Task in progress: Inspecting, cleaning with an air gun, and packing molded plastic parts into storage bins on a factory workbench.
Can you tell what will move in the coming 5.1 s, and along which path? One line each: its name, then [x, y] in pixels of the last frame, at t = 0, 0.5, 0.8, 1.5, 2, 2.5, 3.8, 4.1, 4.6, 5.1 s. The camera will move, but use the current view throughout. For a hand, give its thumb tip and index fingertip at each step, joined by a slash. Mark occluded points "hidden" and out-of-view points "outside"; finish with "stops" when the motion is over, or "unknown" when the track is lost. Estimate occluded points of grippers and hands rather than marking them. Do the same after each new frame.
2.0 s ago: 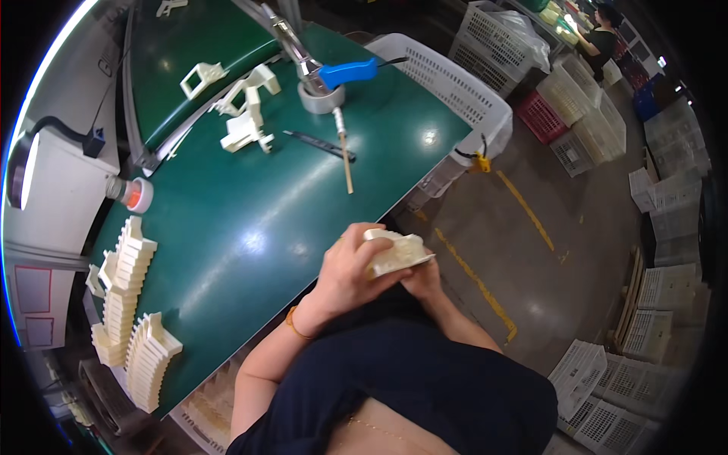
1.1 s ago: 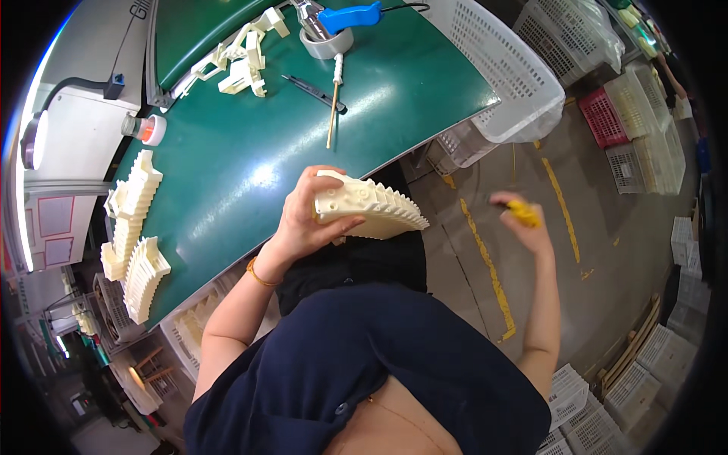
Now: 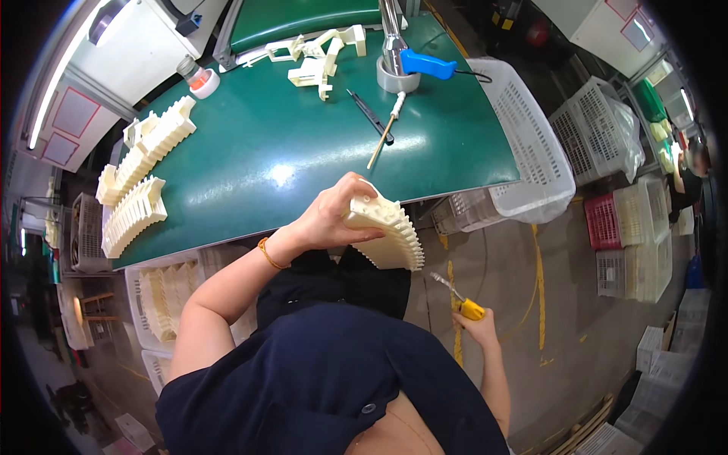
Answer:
stack of cream molded plastic parts: [387, 230] [373, 232] [345, 238] [229, 288] [181, 388] [195, 382] [199, 376] [185, 385] stops
yellow air blow gun: [470, 308] [521, 215] [527, 213] stops
left hand: [377, 234]/[371, 197] [372, 240]/[361, 204] [349, 244]/[334, 208] [188, 334]/[172, 319] [199, 428]/[194, 414] [208, 412]/[219, 406] [210, 406]/[223, 409] [164, 306]/[154, 300] [172, 220]/[154, 219] [163, 228]/[150, 222]
right hand: [454, 319]/[461, 320] [513, 211]/[529, 211] [411, 282]/[429, 258] [306, 249]/[300, 226] [176, 357]/[176, 351] [184, 362]/[186, 355] [189, 333]/[177, 324] [176, 216]/[177, 206] [167, 202]/[173, 201] [168, 203]/[175, 204]

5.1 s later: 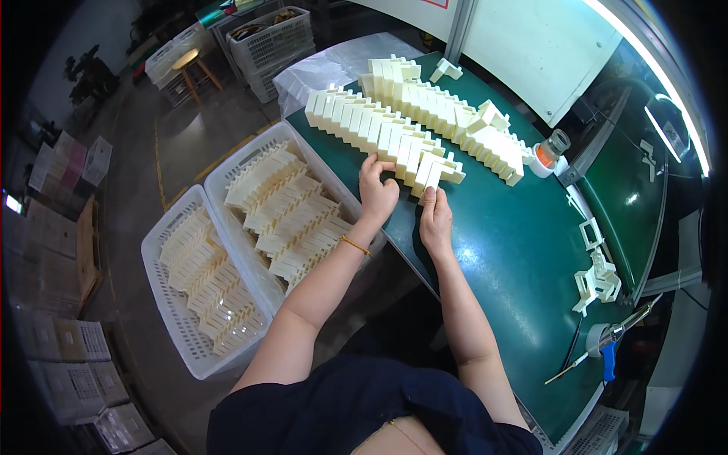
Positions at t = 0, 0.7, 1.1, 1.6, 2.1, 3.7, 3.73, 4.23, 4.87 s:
stack of cream molded plastic parts: [392, 139] [390, 139] [390, 142] [435, 194] [498, 281] [495, 286] [494, 286] [494, 280] [491, 281]
chrome heat gun with blue handle: [609, 336] [609, 336] [609, 336] [609, 336] [609, 336] [609, 336] [609, 336] [612, 333] [637, 411]
left hand: [387, 182]/[386, 162] [355, 158]/[358, 144] [341, 122]/[333, 129] [385, 163]/[372, 154] [447, 254]/[435, 240] [452, 218]/[465, 208] stops
right hand: [431, 191]/[426, 192] [430, 191]/[424, 190] [429, 186]/[426, 184] [474, 245]/[467, 247] [519, 338]/[514, 340] [535, 363]/[554, 351] [542, 365]/[561, 356] [605, 360]/[618, 346] [612, 432]/[619, 417]

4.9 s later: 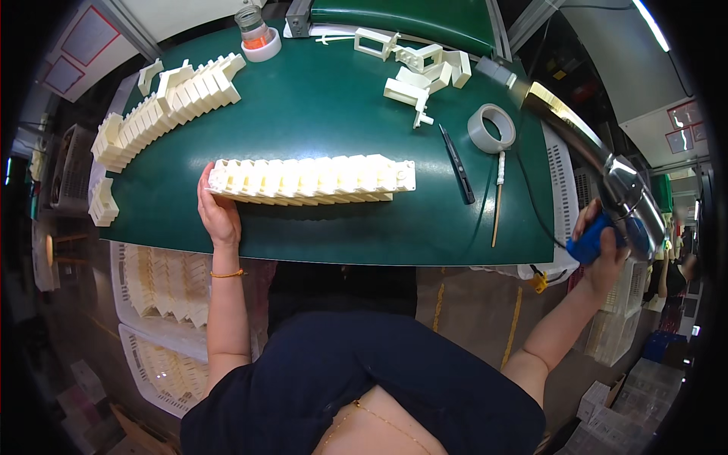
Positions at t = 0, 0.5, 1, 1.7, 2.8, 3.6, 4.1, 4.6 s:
chrome heat gun with blue handle: [617, 182] [542, 182] [544, 176] [541, 174] [528, 163] [505, 154] [492, 149] [480, 151]
right hand: [602, 226]/[596, 198] [559, 202]/[537, 200] [561, 197]/[537, 194] [559, 199]/[538, 190] [541, 195]/[520, 182] [520, 190]/[504, 175] [505, 185]/[490, 170] [493, 189]/[478, 172]

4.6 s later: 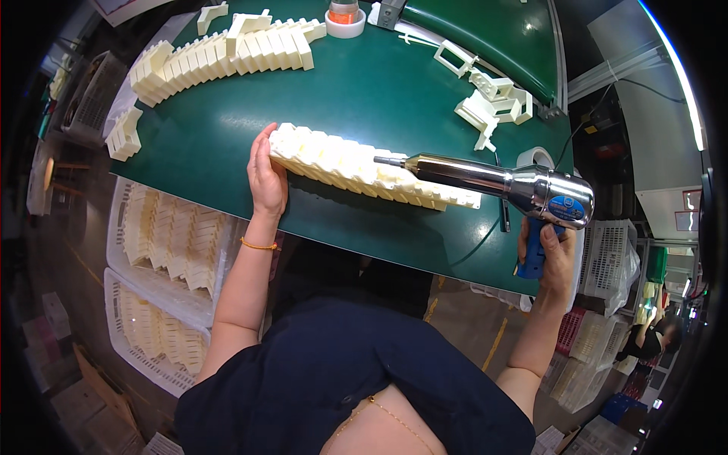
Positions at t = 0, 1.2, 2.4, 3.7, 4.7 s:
chrome heat gun with blue handle: [541, 192] [517, 174] [503, 151] [549, 157] [548, 156]
left hand: [261, 142]/[276, 124] [264, 143]/[280, 125] [266, 143]/[270, 125] [261, 143]/[274, 124] [302, 147]/[289, 149]
right hand: [548, 228]/[533, 209] [521, 217]/[509, 189] [508, 193]/[504, 165] [564, 181]/[567, 169] [450, 190]/[436, 200]

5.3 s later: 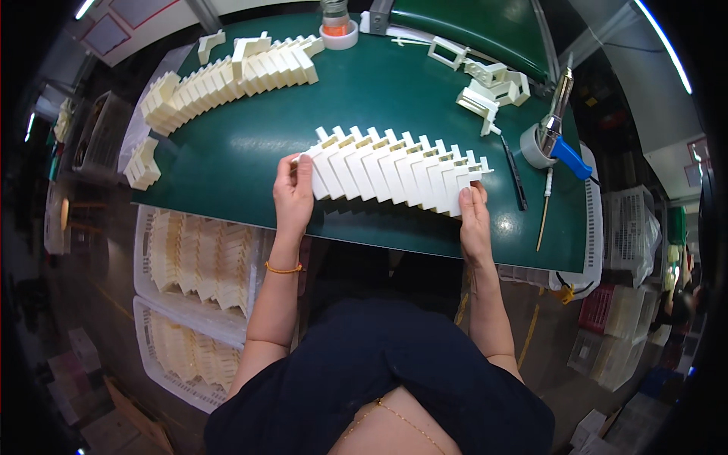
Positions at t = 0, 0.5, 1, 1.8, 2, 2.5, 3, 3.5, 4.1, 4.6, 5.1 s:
stack of cream molded plastic parts: [390, 172] [402, 175] [408, 179] [398, 177] [398, 177] [398, 177] hidden hidden hidden [396, 178] [397, 177]
wooden swab stick with white wrapped tip: [546, 207] [546, 207] [546, 207] [438, 144] [437, 129] [404, 111] [393, 126] [395, 126] [396, 126] [429, 131] [428, 112]
left hand: [305, 158]/[307, 161] [330, 155]/[316, 153] [411, 206]/[392, 166] [414, 206]/[391, 167] unknown
right hand: [467, 192]/[457, 183] [475, 200]/[475, 201] [520, 179]/[526, 174] [432, 143]/[447, 141] [429, 131]/[445, 130] [397, 131]/[398, 133] [386, 143]/[387, 149] [385, 142]/[388, 148] [386, 140]/[391, 148] [417, 129]/[428, 134] [419, 115]/[429, 113]

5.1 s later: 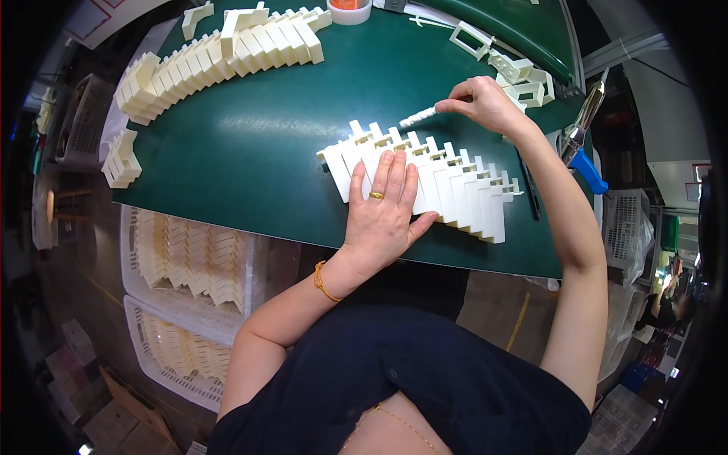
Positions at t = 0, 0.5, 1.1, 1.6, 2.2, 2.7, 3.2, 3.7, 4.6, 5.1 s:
wooden swab stick with white wrapped tip: [449, 106] [460, 126] [473, 118] [476, 130] [529, 150] [513, 141] [526, 133] [526, 159] [518, 131] [494, 147]
right hand: [441, 109]/[451, 107] [450, 127]/[473, 125] [461, 119]/[480, 123] [462, 133]/[482, 133] [533, 159]/[535, 160] [502, 142]/[517, 140] [509, 134]/[525, 128] [521, 158]/[526, 163] [506, 142]/[510, 142] [479, 163]/[475, 166]

